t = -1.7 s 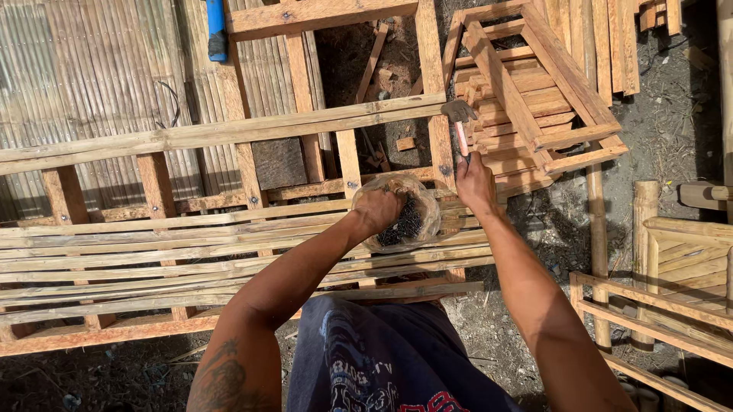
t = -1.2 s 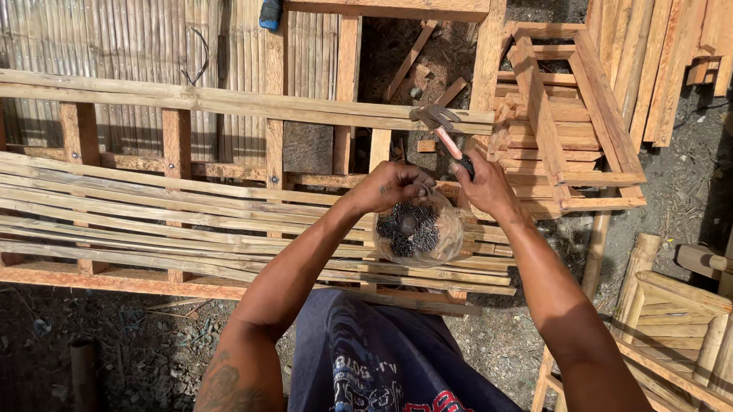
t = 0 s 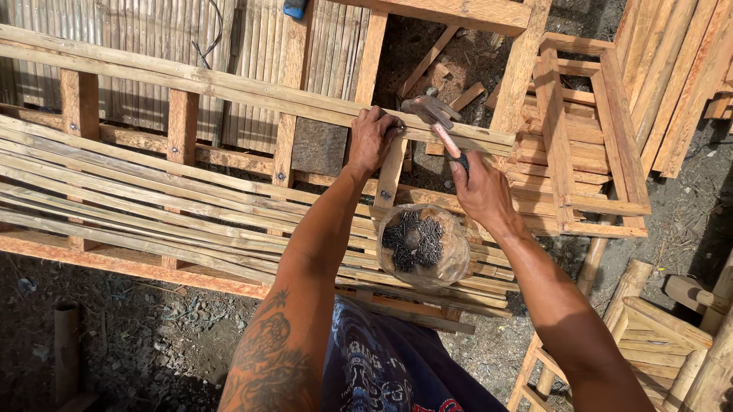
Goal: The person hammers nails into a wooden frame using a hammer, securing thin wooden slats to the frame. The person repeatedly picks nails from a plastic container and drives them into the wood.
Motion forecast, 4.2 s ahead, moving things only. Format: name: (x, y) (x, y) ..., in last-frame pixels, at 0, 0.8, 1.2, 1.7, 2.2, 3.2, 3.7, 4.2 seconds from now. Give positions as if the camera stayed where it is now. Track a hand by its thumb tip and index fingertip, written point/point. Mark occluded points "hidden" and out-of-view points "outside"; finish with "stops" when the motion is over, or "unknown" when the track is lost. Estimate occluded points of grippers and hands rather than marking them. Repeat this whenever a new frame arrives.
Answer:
claw hammer: (443, 134) (505, 152) (490, 177) (426, 211) (423, 170) (382, 132) (423, 114) (393, 149)
clear plastic container of nails: (423, 246) (423, 246) (423, 246) (397, 255) (345, 217) stops
left hand: (399, 130)/(397, 125) (404, 181)/(407, 180) (436, 260)/(429, 254) (377, 277)/(383, 266) (372, 176)/(373, 168) (362, 113)/(360, 107) (340, 143)/(347, 138) (344, 224)/(344, 219)
right hand: (456, 164)/(462, 162) (485, 174)/(483, 166) (488, 201)/(491, 184) (440, 236)/(444, 231) (427, 209)/(434, 207) (396, 158)/(405, 149) (411, 163)/(417, 155) (401, 179)/(412, 156)

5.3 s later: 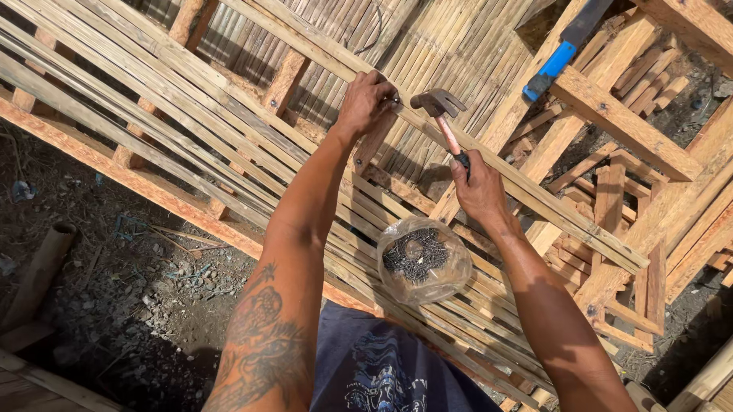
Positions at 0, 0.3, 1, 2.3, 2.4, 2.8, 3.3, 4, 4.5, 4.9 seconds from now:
claw hammer: (446, 128) (444, 118) (455, 114) (452, 126) (433, 115) (497, 179) (503, 214) (360, 145) (401, 137) (401, 126)
clear plastic container of nails: (424, 260) (424, 260) (424, 260) (424, 260) (424, 260) (424, 260) (438, 276) (283, 168) stops
left hand: (394, 104)/(393, 95) (397, 107)/(397, 95) (381, 102)/(383, 64) (387, 102)/(385, 69) (387, 99)/(384, 64) (454, 272)/(450, 260) (420, 262)/(410, 262) (307, 187)/(306, 187) (367, 93)/(374, 91) (375, 89)/(377, 86)
right hand: (452, 161)/(462, 167) (452, 151)/(458, 145) (463, 155)/(465, 159) (446, 137)/(453, 137) (447, 149)/(457, 153) (495, 203)/(497, 207) (483, 239)/(483, 242) (351, 181)/(363, 181) (382, 164)/(391, 172) (388, 160)/(391, 169)

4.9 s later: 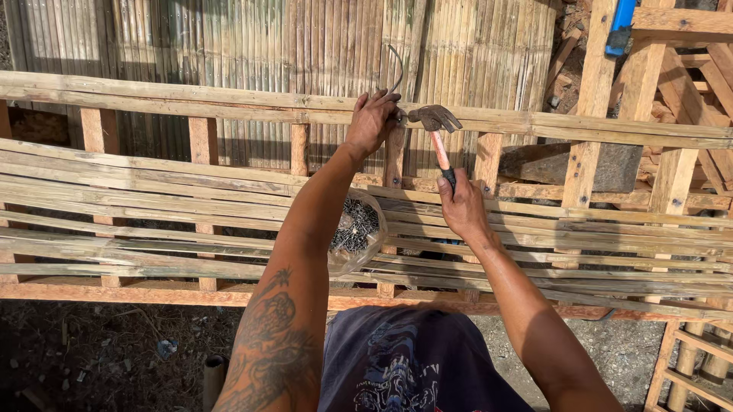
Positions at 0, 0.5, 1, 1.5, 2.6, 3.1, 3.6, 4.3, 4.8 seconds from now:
claw hammer: (438, 143) (432, 128) (440, 136) (433, 120) (429, 147) (442, 130) (355, 124) (347, 117) (334, 112)
left hand: (397, 122)/(397, 118) (395, 120)/(397, 118) (368, 114)/(388, 93) (370, 116)/(383, 94) (356, 222)/(354, 219) (355, 213)/(354, 223) (322, 169)/(317, 165) (301, 113)/(295, 106) (306, 111)/(296, 104)
right hand: (441, 180)/(448, 185) (438, 170)/(441, 167) (445, 173)/(448, 173) (442, 161)/(446, 162) (440, 174)/(450, 173) (447, 163)/(452, 164) (377, 152)/(388, 150) (366, 145)/(380, 147) (358, 140)/(369, 140)

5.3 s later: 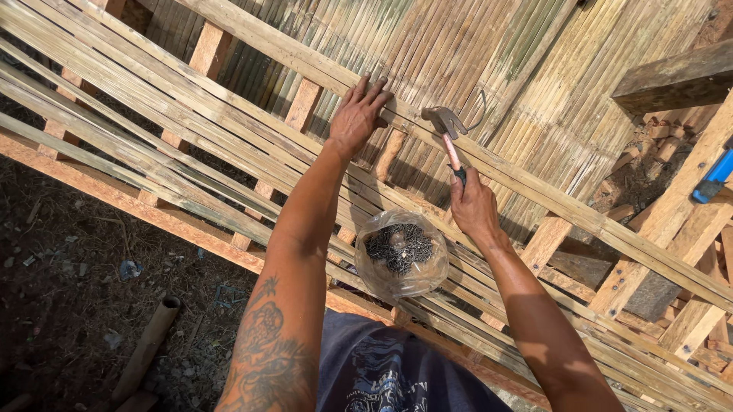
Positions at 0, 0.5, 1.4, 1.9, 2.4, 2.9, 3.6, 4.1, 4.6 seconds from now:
claw hammer: (449, 144) (433, 133) (451, 124) (464, 156) (446, 187) (405, 165) (400, 148) (402, 148) (402, 141)
clear plastic container of nails: (401, 255) (401, 255) (401, 255) (401, 255) (391, 242) (356, 220) (337, 217) stops
left hand: (384, 122)/(390, 92) (389, 129)/(392, 92) (372, 125)/(379, 93) (406, 160)/(411, 161) (395, 219)/(393, 213) (359, 203)/(363, 203) (352, 114)/(355, 99) (349, 111)/(357, 102) (358, 108)/(361, 100)
right hand: (452, 174)/(459, 179) (446, 172)/(453, 176) (452, 157)/(458, 144) (465, 186)/(472, 193) (436, 215)/(439, 227) (398, 195)/(407, 203) (396, 178)/(407, 183) stops

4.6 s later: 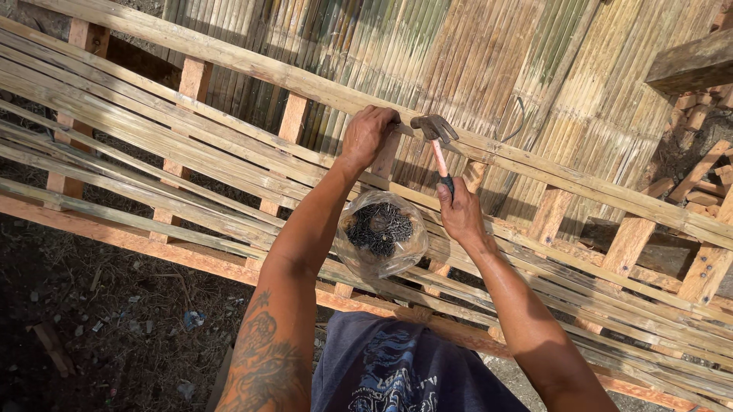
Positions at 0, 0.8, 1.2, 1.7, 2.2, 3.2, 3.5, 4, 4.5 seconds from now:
claw hammer: (439, 151) (430, 139) (441, 145) (423, 136) (442, 124) (427, 160) (417, 176) (407, 185) (406, 176)
clear plastic container of nails: (381, 235) (381, 235) (381, 235) (381, 235) (381, 235) (381, 235) (389, 239) (376, 246) (339, 232)
left hand: (392, 125)/(394, 118) (384, 121)/(381, 113) (344, 93)/(350, 104) (348, 101)/(353, 116) (355, 101)/(357, 117) (385, 227)/(389, 218) (377, 224)/(375, 216) (373, 218)/(373, 201) (374, 220)/(370, 217)
right hand: (439, 186)/(446, 191) (438, 172)/(446, 180) (446, 178)/(454, 186) (435, 175)/(444, 183) (444, 163)/(446, 156) (440, 191)/(447, 194) (429, 205)/(432, 209) (414, 213)/(418, 211) (413, 206)/(421, 208)

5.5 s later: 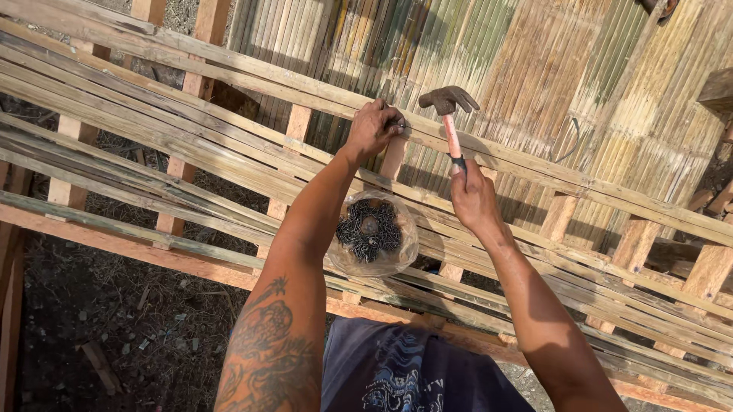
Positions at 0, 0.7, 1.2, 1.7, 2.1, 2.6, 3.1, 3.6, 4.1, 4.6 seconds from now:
claw hammer: (450, 128) (427, 145) (437, 118) (463, 123) (444, 145) (419, 132) (376, 97) (369, 107) (382, 106) (403, 137)
left hand: (401, 130)/(399, 123) (403, 128)/(401, 120) (385, 121)/(390, 103) (380, 226)/(390, 214) (378, 211)/(381, 213) (360, 182)/(372, 155) (329, 101)/(327, 90) (331, 105)/(329, 95) (313, 79)/(309, 76) (312, 78)/(309, 74)
right hand: (459, 170)/(462, 174) (444, 181)/(450, 186) (447, 162)/(450, 162) (460, 170)/(459, 167) (455, 176)/(461, 172) (438, 165)/(445, 171) (391, 133)/(400, 134) (391, 139)/(401, 143) (395, 143)/(401, 140) (391, 140)/(382, 139)

